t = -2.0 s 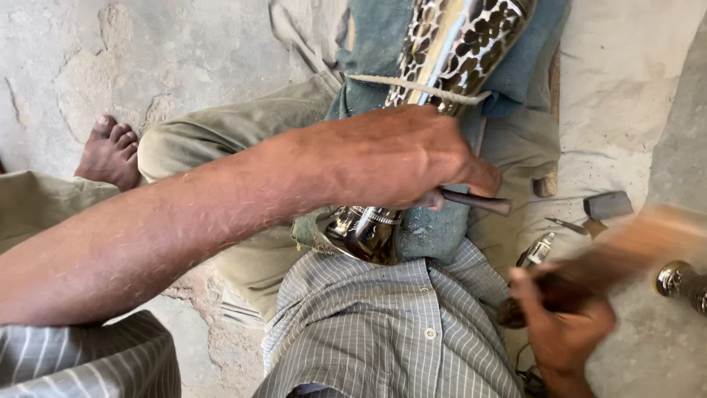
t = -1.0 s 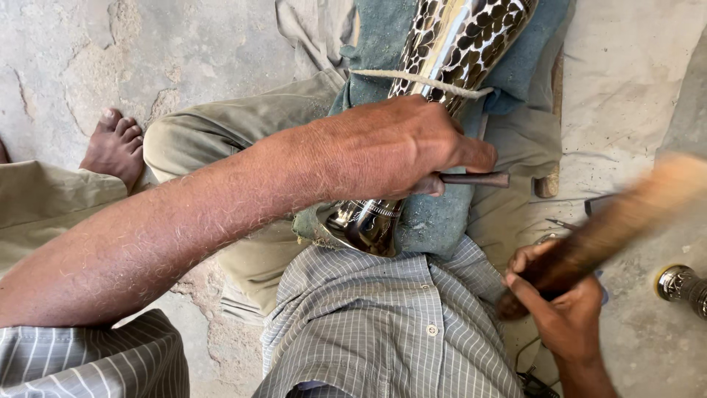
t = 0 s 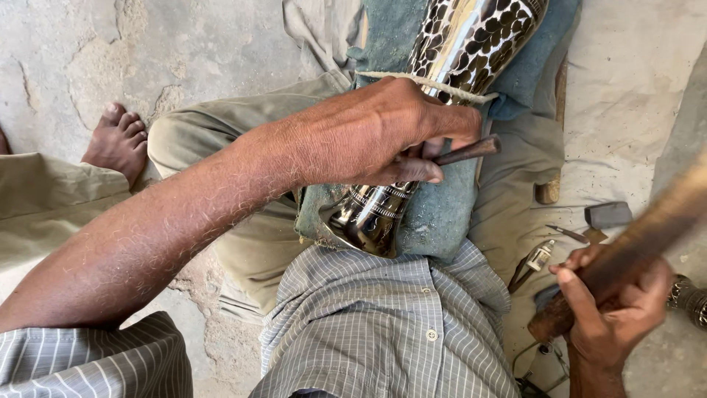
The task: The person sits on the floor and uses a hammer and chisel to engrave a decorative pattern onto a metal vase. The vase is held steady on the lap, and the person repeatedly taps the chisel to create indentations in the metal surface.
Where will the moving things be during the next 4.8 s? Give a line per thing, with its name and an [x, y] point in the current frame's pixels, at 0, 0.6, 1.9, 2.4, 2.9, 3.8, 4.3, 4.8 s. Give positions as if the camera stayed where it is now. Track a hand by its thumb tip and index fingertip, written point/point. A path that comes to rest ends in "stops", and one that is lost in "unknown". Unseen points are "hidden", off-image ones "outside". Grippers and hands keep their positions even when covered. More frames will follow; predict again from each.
wooden mallet stick: [630, 249] [622, 248] [567, 222] [572, 218] [656, 240] [640, 331] [487, 213] [488, 210]
metal chisel: [455, 155] [464, 182] [467, 176] [465, 174] [462, 173] [460, 194] [344, 120] [387, 189]
large engraved metal vase: [447, 80] [447, 80] [447, 80] [447, 80] [447, 80] [447, 80] [447, 80] [437, 97]
left hand: [436, 185]/[472, 144] [441, 202]/[501, 173] [442, 193]/[507, 158] [441, 194]/[502, 158] [443, 194]/[501, 154] [437, 206]/[493, 194] [354, 141]/[350, 105] [397, 209]/[389, 174]
right hand: [551, 273]/[582, 252] [540, 269]/[559, 260] [555, 261]/[576, 245] [567, 253]/[585, 240] [577, 255]/[599, 248] [563, 258]/[592, 263] [479, 251]/[501, 229] [407, 248]/[404, 198]

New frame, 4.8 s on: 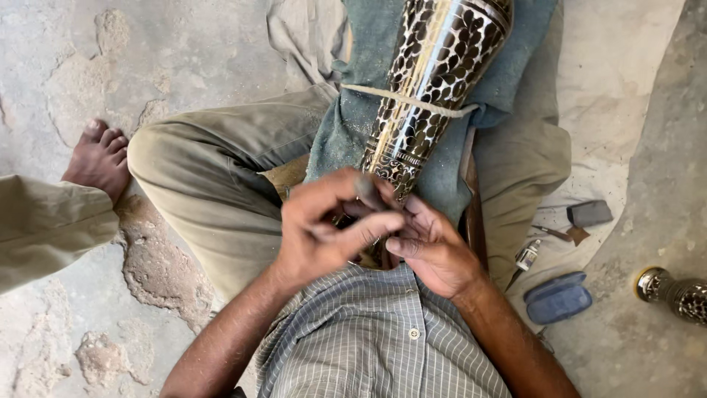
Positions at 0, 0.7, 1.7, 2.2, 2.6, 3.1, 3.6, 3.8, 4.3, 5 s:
wooden mallet stick: [473, 216] [593, 236] [609, 211] [636, 162] [632, 169] [608, 148] [545, 168] [639, 191] [625, 157] [632, 174]
metal chisel: [376, 199] [446, 154] [451, 160] [449, 155] [447, 155] [447, 154] [444, 153] stops
left hand: [386, 217]/[377, 184] [431, 180]/[453, 135] [431, 179]/[463, 141] [431, 176]/[463, 137] [429, 174]/[461, 137] [431, 176]/[461, 135] [429, 176]/[458, 132] [429, 176]/[459, 130] [425, 178]/[456, 132] [427, 180]/[452, 134]
right hand: [397, 255]/[392, 206] [528, 263]/[559, 211] [532, 215]/[552, 204] [539, 213]/[555, 195] [531, 212]/[550, 183] [533, 209]/[548, 182] [550, 215]/[561, 193] [557, 214]/[574, 190] [552, 221]/[563, 196] [553, 219]/[571, 202]

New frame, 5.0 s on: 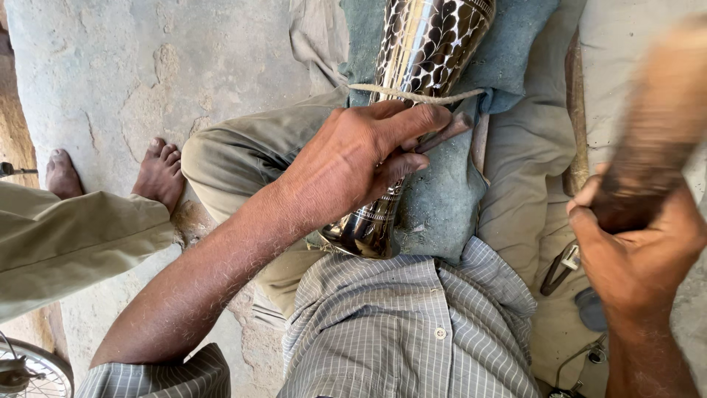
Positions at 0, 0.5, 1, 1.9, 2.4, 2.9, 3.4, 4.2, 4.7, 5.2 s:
wooden mallet stick: [652, 138] [628, 211] [634, 219] [625, 225] [573, 226] [524, 221] [614, 222] [563, 196] [541, 188] [537, 188]
metal chisel: [437, 136] [446, 143] [441, 144] [441, 160] [447, 173] [445, 167] [444, 164] [440, 158] [436, 156] [434, 154]
left hand: [426, 165]/[447, 116] [427, 165]/[459, 120] [423, 166]/[450, 124] [429, 184]/[459, 145] [436, 173]/[480, 158] [437, 169]/[480, 149] [430, 175]/[472, 145] [424, 174]/[463, 137] stops
right hand: [583, 201]/[603, 180] [593, 201]/[641, 169] [584, 212]/[623, 184] [529, 255]/[553, 228] [508, 270]/[525, 249] [505, 261]/[521, 255] [528, 245]/[540, 245] [527, 239]/[540, 231] [530, 232]/[548, 221] [536, 228]/[555, 220]

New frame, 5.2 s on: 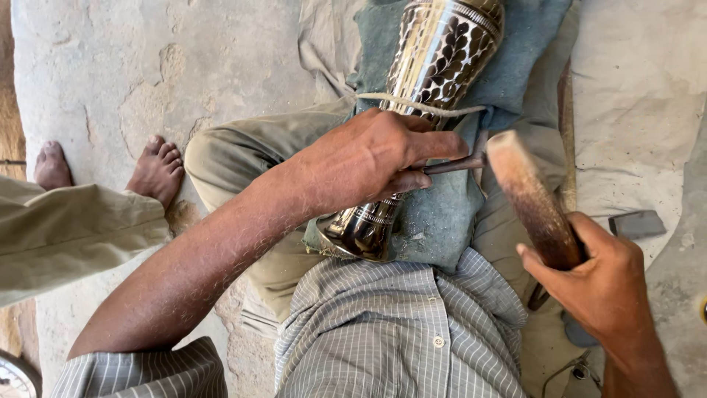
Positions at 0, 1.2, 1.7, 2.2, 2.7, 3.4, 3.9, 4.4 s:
wooden mallet stick: [536, 205] [611, 227] [614, 259] [530, 218] [515, 251] [499, 193] [568, 233] [643, 211]
metal chisel: [444, 167] [442, 169] [446, 174] [443, 177] [335, 112] [366, 161] [443, 157] [454, 174]
large engraved metal vase: [424, 99] [424, 99] [424, 99] [424, 99] [424, 99] [429, 123] [428, 106] [428, 106]
left hand: [432, 187]/[469, 149] [428, 189]/[461, 150] [427, 186]/[472, 154] [427, 190]/[472, 164] [347, 160]/[348, 113] [391, 193]/[381, 159] [430, 189]/[445, 146] [442, 196]/[480, 157]
right hand: [533, 243]/[552, 236] [534, 251]/[552, 243] [571, 247]/[582, 244] [525, 258]/[540, 252] [487, 264]/[511, 240] [444, 242]/[461, 198] [539, 273]/[542, 236] [559, 276]/[581, 264]

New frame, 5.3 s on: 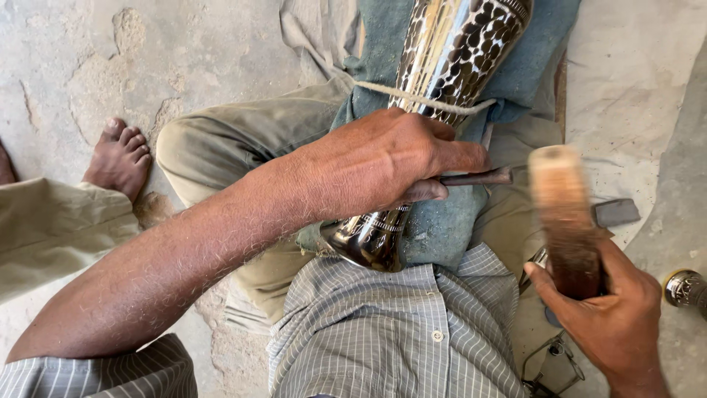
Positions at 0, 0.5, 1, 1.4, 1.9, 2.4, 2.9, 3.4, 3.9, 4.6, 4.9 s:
wooden mallet stick: [566, 227] [633, 248] [634, 276] [614, 265] [630, 294] [581, 278] [599, 287] [628, 329] [601, 282] [618, 256] [614, 254]
metal chisel: [464, 179] [467, 187] [470, 193] [468, 198] [467, 201] [466, 204] [467, 206] [469, 205] [486, 189] [461, 176] [463, 184]
left hand: [445, 196]/[495, 160] [443, 204]/[499, 168] [442, 214]/[506, 177] [440, 216]/[504, 182] [441, 218]/[507, 189] [435, 218]/[500, 199] [436, 218]/[499, 197] [448, 221]/[515, 202] [457, 204]/[522, 188] [442, 199]/[486, 168] [443, 200]/[495, 179]
right hand: [541, 267]/[562, 254] [537, 279]/[557, 265] [531, 286]/[550, 282] [535, 286]/[555, 282] [534, 293]/[558, 291] [527, 296]/[549, 293] [517, 297]/[540, 293] [520, 294]/[533, 296] [523, 285]/[540, 280] [556, 249]/[576, 241] [547, 260]/[564, 240]

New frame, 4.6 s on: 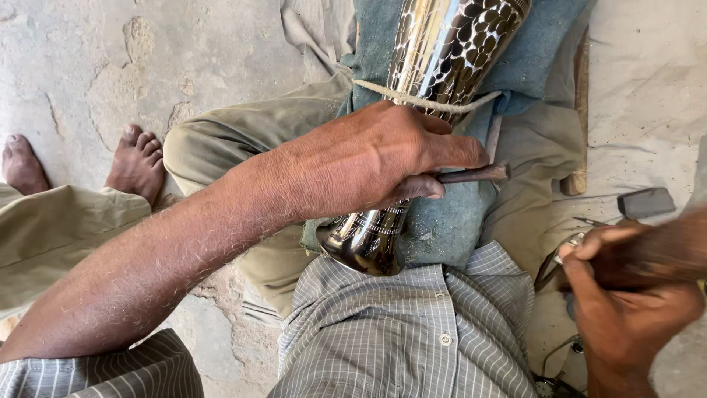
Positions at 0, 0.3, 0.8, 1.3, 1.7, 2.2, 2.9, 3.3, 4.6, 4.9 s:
wooden mallet stick: [646, 256] [643, 253] [532, 220] [508, 199] [506, 219] [642, 230] [563, 222] [638, 230] [650, 281] [642, 268]
metal chisel: [464, 176] [467, 184] [398, 124] [326, 166] [400, 148] [459, 176] [467, 177] [466, 182] [474, 193] [472, 195]
large engraved metal vase: [431, 94] [431, 94] [431, 94] [423, 109] [429, 102] stops
left hand: [445, 200]/[491, 166] [446, 201]/[502, 178] [395, 161]/[399, 138] [368, 178]/[350, 154] [411, 189]/[413, 150] [448, 190]/[471, 158] [446, 193]/[488, 157] [448, 198]/[504, 167] [450, 213]/[509, 178] [448, 213]/[510, 179]
right hand: [577, 248]/[599, 239] [568, 259]/[586, 237] [507, 272]/[535, 230] [408, 249]/[408, 188] [486, 247]/[521, 201] [553, 271]/[582, 232] [548, 271]/[572, 247] [544, 269]/[568, 256] [540, 282]/[561, 276] [536, 290]/[559, 274]

